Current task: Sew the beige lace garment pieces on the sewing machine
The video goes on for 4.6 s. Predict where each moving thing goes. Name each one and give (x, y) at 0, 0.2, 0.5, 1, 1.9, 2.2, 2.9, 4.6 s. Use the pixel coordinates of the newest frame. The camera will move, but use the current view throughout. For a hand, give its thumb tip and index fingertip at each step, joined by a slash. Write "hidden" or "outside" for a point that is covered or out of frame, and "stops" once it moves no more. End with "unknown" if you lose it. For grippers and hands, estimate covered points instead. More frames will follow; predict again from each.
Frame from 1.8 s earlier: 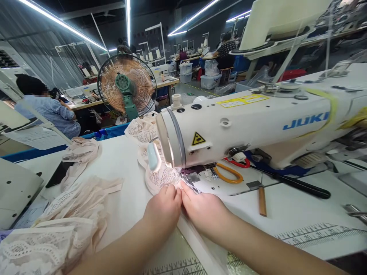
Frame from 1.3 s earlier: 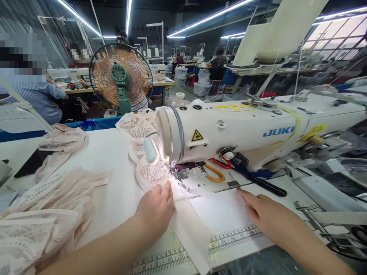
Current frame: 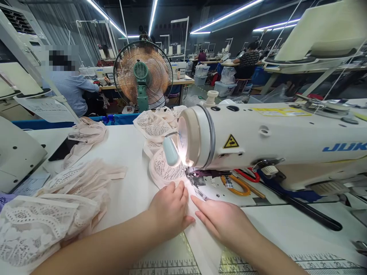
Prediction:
beige lace bra piece: (169, 173) (169, 171) (168, 168) (170, 170) (167, 162) (166, 161) (165, 160) (164, 149)
left hand: (195, 219)/(188, 190) (196, 218)/(187, 188) (192, 212)/(185, 183) (196, 236)/(197, 224) (187, 209)/(191, 210) (194, 216)/(187, 211) (183, 191)/(188, 189) (10, 205)/(5, 203)
right hand: (201, 210)/(192, 199) (203, 211)/(193, 199) (202, 211)/(193, 198) (233, 242)/(220, 245) (212, 217)/(197, 205) (211, 218)/(193, 197) (206, 219)/(190, 183) (195, 207)/(189, 197)

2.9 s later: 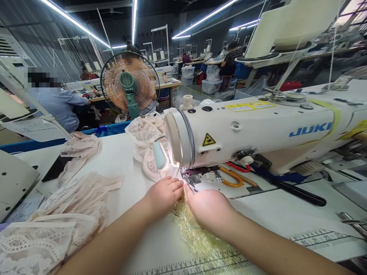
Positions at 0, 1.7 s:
beige lace bra piece: (159, 165) (156, 154)
left hand: (179, 193)/(185, 190) (3, 235)/outside
right hand: (205, 217)/(186, 184) (193, 207)/(188, 198)

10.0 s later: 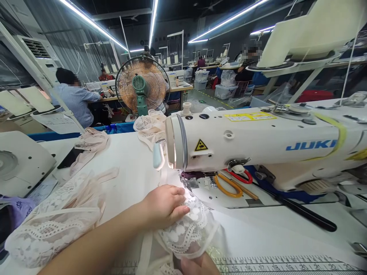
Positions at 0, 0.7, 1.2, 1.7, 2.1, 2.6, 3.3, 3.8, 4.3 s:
beige lace bra piece: (181, 233) (178, 228) (174, 226) (164, 224) (159, 226) (161, 223) (161, 221) (160, 212) (161, 207)
left hand: (186, 209)/(187, 206) (189, 209)/(185, 191) (187, 204)/(181, 187) (173, 204)/(180, 188) (172, 214)/(185, 206) (184, 213)/(183, 216) (182, 203)/(176, 208) (176, 195)/(180, 195) (173, 186)/(180, 184)
right hand: (182, 254)/(167, 225) (174, 245)/(162, 223) (172, 241)/(157, 219) (185, 246)/(178, 222) (200, 209)/(192, 214) (196, 209)/(192, 217) (201, 210)/(188, 205) (195, 206)/(187, 202) (194, 208)/(188, 204)

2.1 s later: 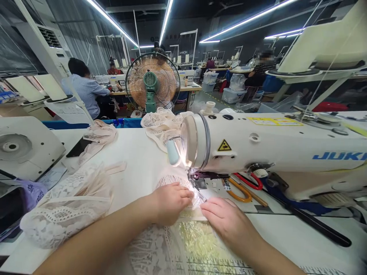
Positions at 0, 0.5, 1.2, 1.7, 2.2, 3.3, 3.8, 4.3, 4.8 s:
beige lace bra piece: (166, 222) (168, 218) (168, 216) (166, 208) (167, 203) (162, 200) (162, 203) (164, 207) (175, 209)
left hand: (180, 211)/(193, 205) (193, 211)/(191, 214) (191, 202)/(184, 205) (184, 193)/(187, 193) (180, 184)/(187, 183) (172, 161)/(172, 160) unknown
right hand: (210, 209)/(200, 213) (205, 209)/(200, 216) (210, 210)/(196, 203) (203, 205)/(195, 200) (202, 208)/(196, 202) (201, 208)/(196, 205) (202, 225)/(200, 225) (189, 251)/(180, 222) (195, 226)/(193, 235)

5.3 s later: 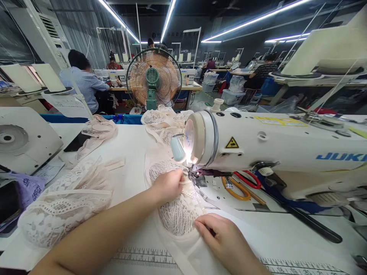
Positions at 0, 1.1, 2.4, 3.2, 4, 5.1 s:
beige lace bra piece: (175, 202) (177, 202) (175, 196) (180, 184) (180, 174) (183, 172)
left hand: (178, 184)/(181, 184) (183, 190)/(184, 187) (175, 175)/(181, 172) (175, 206)/(172, 174) (172, 181)/(174, 164) (197, 210)/(189, 181)
right hand: (197, 220)/(199, 235) (198, 210)/(203, 227) (197, 202)/(192, 207) (205, 210)/(195, 199) (196, 206)/(193, 187) (218, 228)/(210, 224)

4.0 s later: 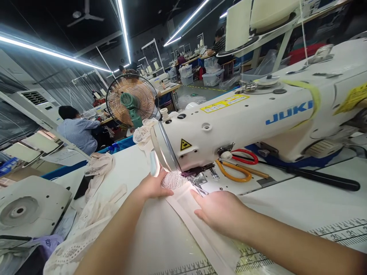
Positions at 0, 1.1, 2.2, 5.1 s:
beige lace bra piece: (175, 183) (174, 182) (166, 175) (164, 167)
left hand: (172, 193)/(170, 175) (203, 214)/(189, 186) (199, 226)/(203, 211) (102, 218)/(107, 214)
right hand: (200, 210)/(194, 191) (225, 226)/(218, 224) (218, 223)/(209, 220) (204, 215)/(193, 196)

